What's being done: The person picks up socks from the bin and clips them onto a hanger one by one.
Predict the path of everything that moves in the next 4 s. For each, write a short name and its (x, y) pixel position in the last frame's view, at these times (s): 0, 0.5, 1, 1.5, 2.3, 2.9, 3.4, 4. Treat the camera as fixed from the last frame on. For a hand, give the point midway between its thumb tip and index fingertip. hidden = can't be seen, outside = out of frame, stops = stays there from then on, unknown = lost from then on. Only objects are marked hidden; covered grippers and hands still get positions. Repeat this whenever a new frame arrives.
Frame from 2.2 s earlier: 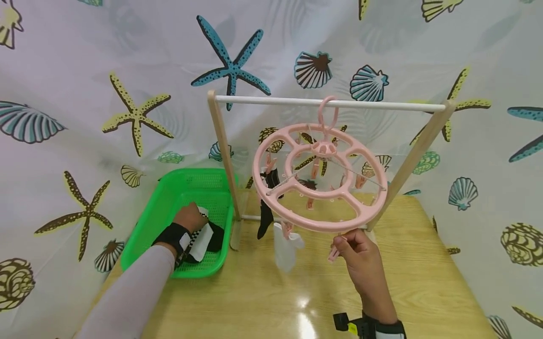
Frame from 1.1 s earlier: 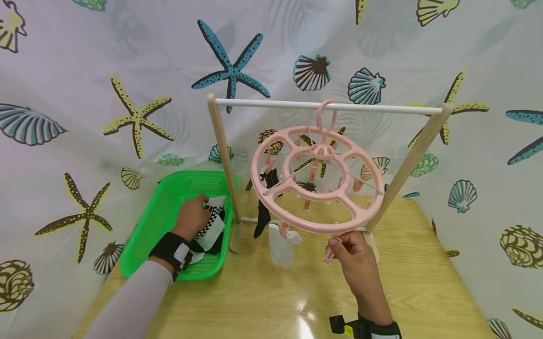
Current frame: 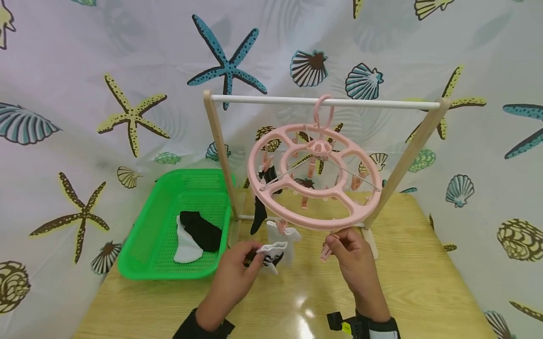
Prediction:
black and white patterned sock: (271, 257) (303, 275) (308, 270) (315, 269) (308, 266) (311, 272) (313, 277) (315, 271)
left hand: (267, 248) (301, 264) (310, 255) (313, 253) (308, 248) (303, 242) (315, 224) (308, 218)
right hand: (327, 235) (325, 235) (323, 236) (323, 238) (320, 238) (320, 238) (315, 237) (313, 233)

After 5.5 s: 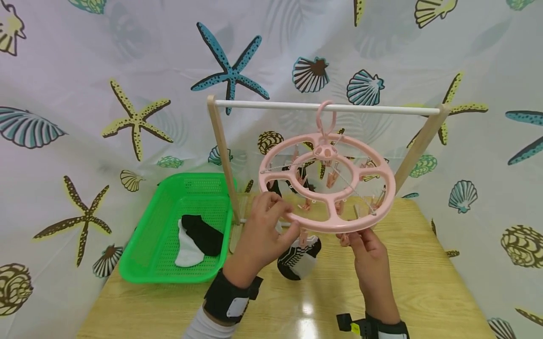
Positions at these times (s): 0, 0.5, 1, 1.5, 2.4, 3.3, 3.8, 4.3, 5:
black sock: (204, 235) (204, 235) (204, 235) (204, 235) (204, 235) (210, 235) (212, 235) (225, 213) (257, 234)
left hand: (294, 214) (292, 214) (289, 213) (262, 212) (205, 211) (199, 220) (211, 216) (226, 198) (256, 237)
right hand: (345, 224) (339, 235) (338, 237) (333, 240) stops

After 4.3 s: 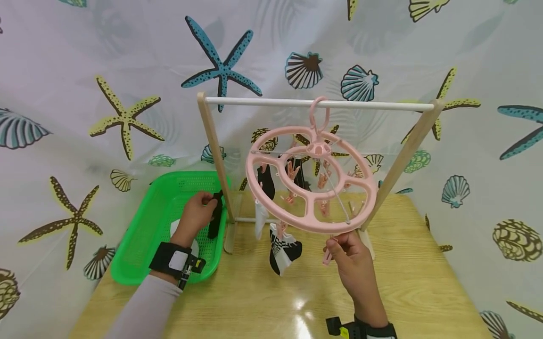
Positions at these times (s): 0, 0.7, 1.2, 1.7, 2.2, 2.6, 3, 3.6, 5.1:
black sock: (216, 215) (247, 238) (290, 279) (313, 286) (320, 279) (319, 283) (319, 281) (318, 274) (317, 276)
left hand: (220, 197) (250, 236) (291, 270) (308, 268) (313, 257) (311, 256) (313, 257) (310, 253) (307, 224)
right hand: (328, 238) (326, 238) (327, 239) (324, 239) (325, 238) (326, 238) (324, 238) (321, 241) (313, 241)

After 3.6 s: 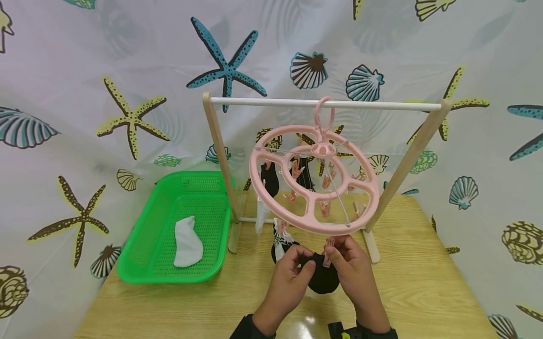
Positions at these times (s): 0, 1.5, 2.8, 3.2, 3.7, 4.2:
pink round clip hanger: (316, 176) (319, 176) (320, 175) (324, 177) stops
black sock: (323, 274) (322, 276) (310, 262) stops
left hand: (314, 253) (312, 225) (306, 223) (305, 224) (301, 225) (297, 225)
right hand: (325, 241) (318, 242) (353, 239) (371, 223) (354, 220) (348, 230)

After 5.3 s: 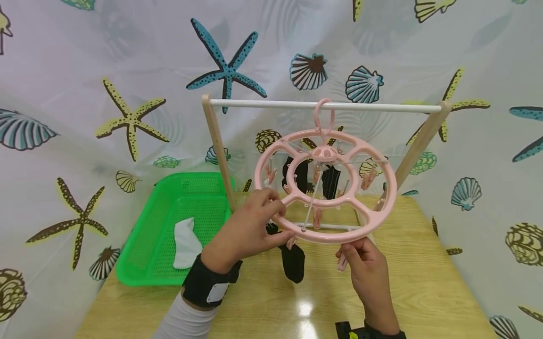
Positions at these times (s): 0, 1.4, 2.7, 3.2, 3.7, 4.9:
white sock: (187, 244) (187, 245) (218, 230) (263, 253) (306, 281) (315, 278)
left hand: (288, 224) (189, 213) (225, 215) (265, 248) (306, 271) (321, 253)

